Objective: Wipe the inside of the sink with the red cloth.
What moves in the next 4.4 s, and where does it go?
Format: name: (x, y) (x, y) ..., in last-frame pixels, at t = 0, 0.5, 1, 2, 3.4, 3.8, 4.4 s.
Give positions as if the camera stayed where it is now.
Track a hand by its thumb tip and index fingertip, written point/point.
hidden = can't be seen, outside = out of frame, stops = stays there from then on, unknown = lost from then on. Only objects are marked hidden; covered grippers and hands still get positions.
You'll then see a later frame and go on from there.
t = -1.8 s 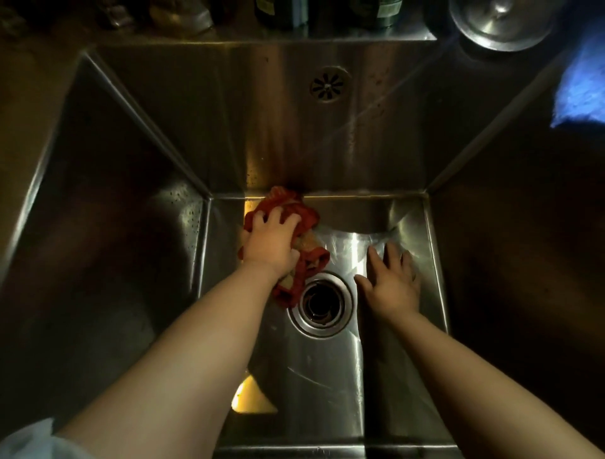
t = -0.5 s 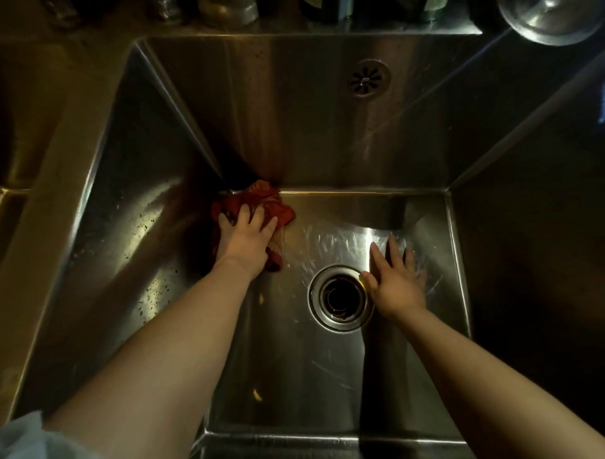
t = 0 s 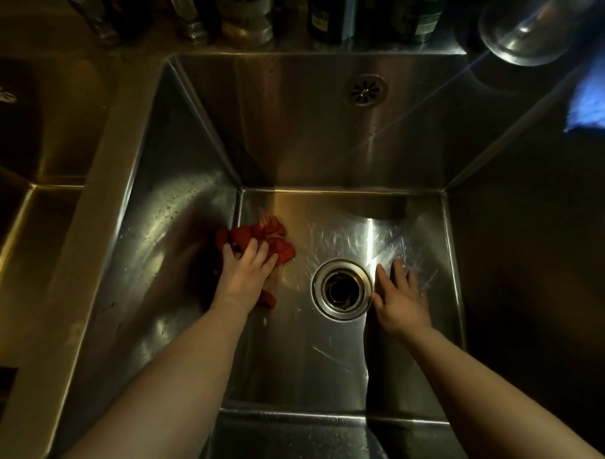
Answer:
red cloth: (255, 254) (256, 215) (249, 272) (252, 324) (258, 368) (312, 374) (291, 373)
left hand: (257, 285)/(275, 247) (262, 242)/(270, 206) (250, 300)/(268, 260) (240, 355)/(270, 314) (250, 388)/(282, 329) (306, 391)/(347, 353) (281, 335)/(285, 297)
right hand: (372, 291)/(378, 262) (372, 288)/(378, 262) (378, 303)/(380, 277) (380, 317)/(381, 281) (380, 320)/(381, 280) (385, 315)/(383, 280) (313, 371)/(296, 325)

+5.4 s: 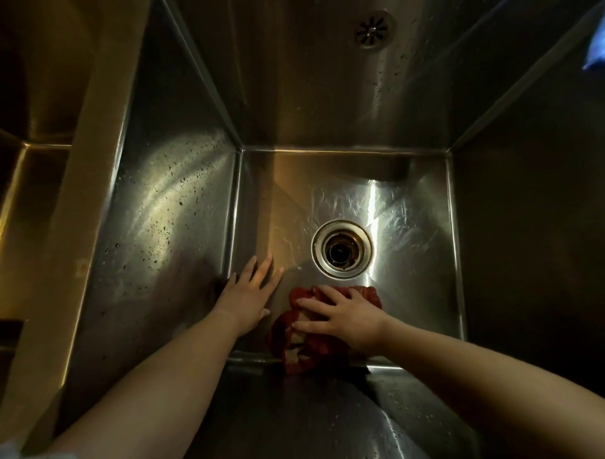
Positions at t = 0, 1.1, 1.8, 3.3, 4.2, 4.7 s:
red cloth: (321, 326) (348, 350) (395, 351) (364, 237) (368, 251) (371, 231)
left hand: (269, 309)/(281, 266) (283, 303)/(283, 266) (282, 303)/(283, 266) (281, 299)/(284, 263) (380, 279)/(388, 240) (368, 245)/(391, 218)
right hand: (336, 344)/(292, 318) (367, 371)/(342, 338) (422, 374)/(382, 354) (371, 246)/(379, 215) (418, 246)/(424, 222) (401, 253)/(421, 226)

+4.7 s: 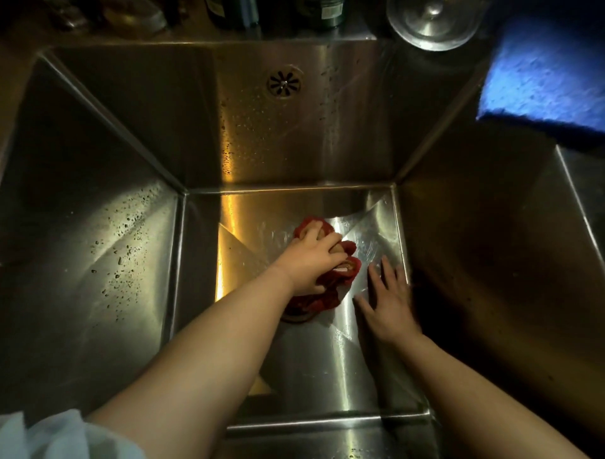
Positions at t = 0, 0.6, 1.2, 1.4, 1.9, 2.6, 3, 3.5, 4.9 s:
red cloth: (321, 270) (304, 187) (230, 191) (229, 187) (257, 183) (336, 181) (324, 190) (239, 189) (373, 228)
left hand: (320, 286)/(341, 255) (310, 203)/(330, 191) (228, 215)/(235, 179) (237, 190)/(203, 181) (265, 174)/(229, 190) (365, 202)/(370, 189) (346, 203)/(351, 193) (239, 208)/(249, 192) (317, 263)/(340, 215)
right hand: (356, 290)/(373, 259) (354, 293)/(371, 260) (356, 294)/(372, 261) (354, 294)/(371, 260) (355, 293)/(372, 259) (355, 299)/(368, 265) (354, 299)/(368, 265) (354, 298)/(368, 264) (366, 286)/(375, 243)

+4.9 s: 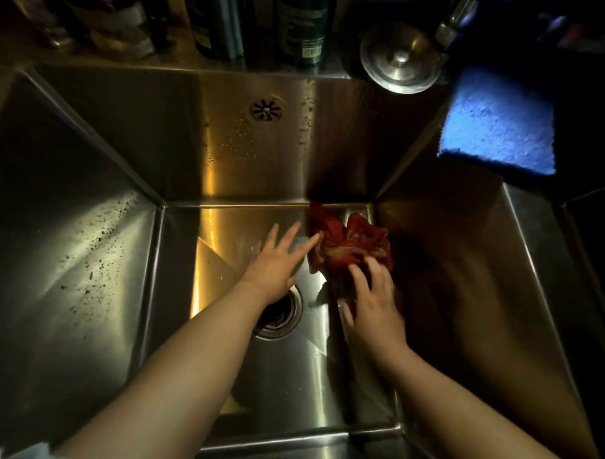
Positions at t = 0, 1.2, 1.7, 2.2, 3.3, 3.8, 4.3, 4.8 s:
red cloth: (348, 246) (364, 269) (363, 242) (365, 288) (350, 381) (304, 343) (308, 323) (301, 342)
left hand: (294, 278)/(318, 232) (319, 314)/(309, 263) (322, 316)/(311, 260) (313, 352)/(314, 290) (293, 376)/(307, 311) (266, 360)/(273, 297) (296, 347)/(296, 292) (285, 363)/(285, 308)
right hand: (340, 302)/(350, 261) (355, 298)/(344, 269) (350, 281)/(333, 247) (361, 317)/(345, 296) (358, 414)/(334, 400) (314, 363)/(298, 344) (312, 345)/(314, 288) (298, 349)/(301, 325)

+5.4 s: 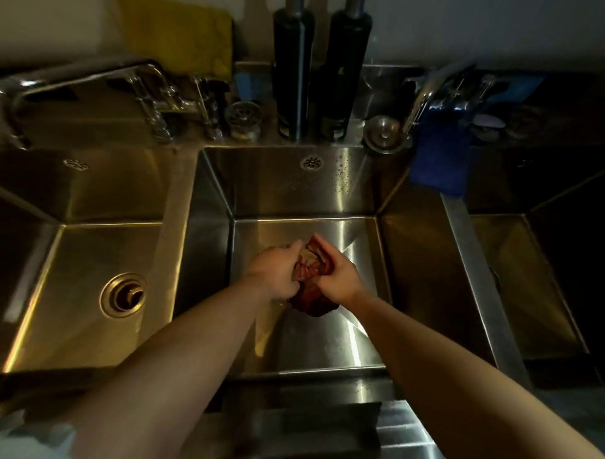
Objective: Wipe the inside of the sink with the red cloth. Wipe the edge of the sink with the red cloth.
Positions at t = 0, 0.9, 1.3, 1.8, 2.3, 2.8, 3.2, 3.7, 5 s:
red cloth: (312, 277) (241, 255) (241, 253) (163, 236) (160, 219) (168, 207) (184, 190) (186, 194) (163, 242)
left hand: (299, 282)/(301, 248) (233, 255)/(235, 216) (231, 243)/(221, 208) (150, 226)/(135, 190) (184, 244)/(187, 204) (186, 218)/(185, 181) (191, 181)/(190, 147) (190, 191)/(191, 158) (156, 263)/(164, 216)
right hand: (310, 280)/(311, 237) (253, 256)/(261, 215) (248, 249)/(245, 232) (189, 226)/(207, 192) (173, 253)/(189, 209) (187, 226)/(187, 188) (193, 181)/(199, 153) (192, 191)/(205, 170) (168, 248)/(177, 222)

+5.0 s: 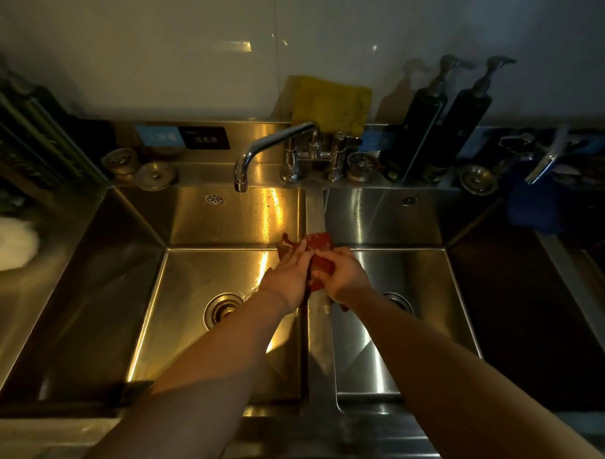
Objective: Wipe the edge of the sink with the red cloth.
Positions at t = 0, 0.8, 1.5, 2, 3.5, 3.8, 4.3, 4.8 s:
red cloth: (312, 265) (329, 356) (344, 435) (339, 417) (448, 415) (524, 411) (593, 409) (575, 421)
left hand: (307, 282)/(312, 243) (326, 355)/(321, 320) outside/(351, 425) (350, 414)/(326, 369) (467, 423)/(441, 379) (550, 422)/(520, 376) outside/(586, 388) (588, 437)/(557, 402)
right hand: (318, 270)/(320, 249) (327, 352)/(320, 333) (366, 389)/(352, 374) (361, 427)/(361, 400) (477, 418)/(468, 408) (561, 417)/(549, 413) outside (598, 422)/(589, 424)

